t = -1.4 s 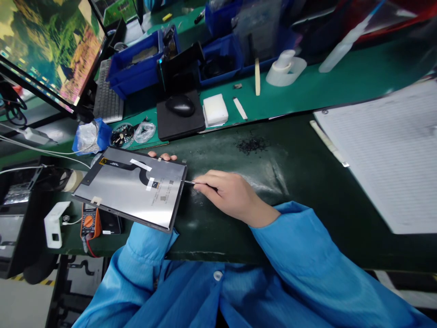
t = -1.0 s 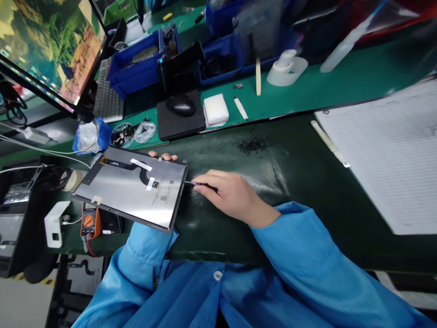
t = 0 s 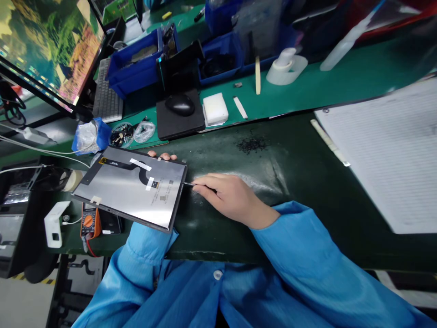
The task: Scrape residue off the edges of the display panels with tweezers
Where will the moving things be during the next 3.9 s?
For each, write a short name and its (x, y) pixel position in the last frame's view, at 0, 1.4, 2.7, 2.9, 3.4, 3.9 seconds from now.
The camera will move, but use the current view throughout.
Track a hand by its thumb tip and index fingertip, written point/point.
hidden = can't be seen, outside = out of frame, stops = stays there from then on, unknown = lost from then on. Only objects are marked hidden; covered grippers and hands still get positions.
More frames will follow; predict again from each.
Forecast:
silver-backed display panel: (132, 188) (132, 188) (131, 187) (131, 186) (141, 182) (145, 184)
black metal tweezers: (201, 187) (200, 188) (199, 189) (199, 188) (206, 182) (208, 179)
left hand: (138, 166)/(152, 158) (137, 164)/(151, 158) (131, 165)/(149, 156) (134, 164)/(150, 156) (146, 159)/(164, 144) (161, 156)/(178, 144)
right hand: (195, 187)/(190, 186) (195, 190)/(191, 186) (194, 189)/(189, 189) (193, 189)/(188, 190) (200, 181)/(193, 183) (204, 178)/(195, 180)

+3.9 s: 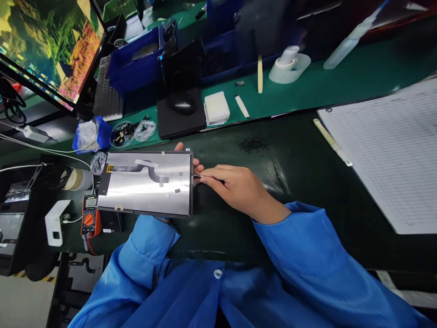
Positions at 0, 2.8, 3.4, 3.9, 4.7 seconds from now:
right hand: (205, 177)/(196, 179) (201, 186)/(196, 180) (201, 182)/(195, 182) (199, 186)/(193, 181) (199, 187)/(193, 182)

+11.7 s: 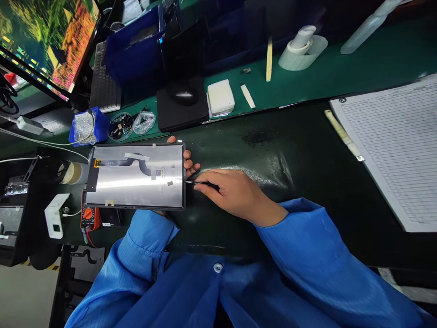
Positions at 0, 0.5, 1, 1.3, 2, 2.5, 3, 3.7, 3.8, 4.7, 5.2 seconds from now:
right hand: (196, 186)/(197, 188) (198, 184)/(192, 183) (197, 187)/(193, 184) (198, 184)/(195, 187) (195, 189)/(193, 187) (196, 188)/(193, 189) (195, 187)/(192, 190) (193, 192)/(191, 188) (194, 190)/(192, 191) (194, 193)/(189, 187) (193, 194)/(190, 188)

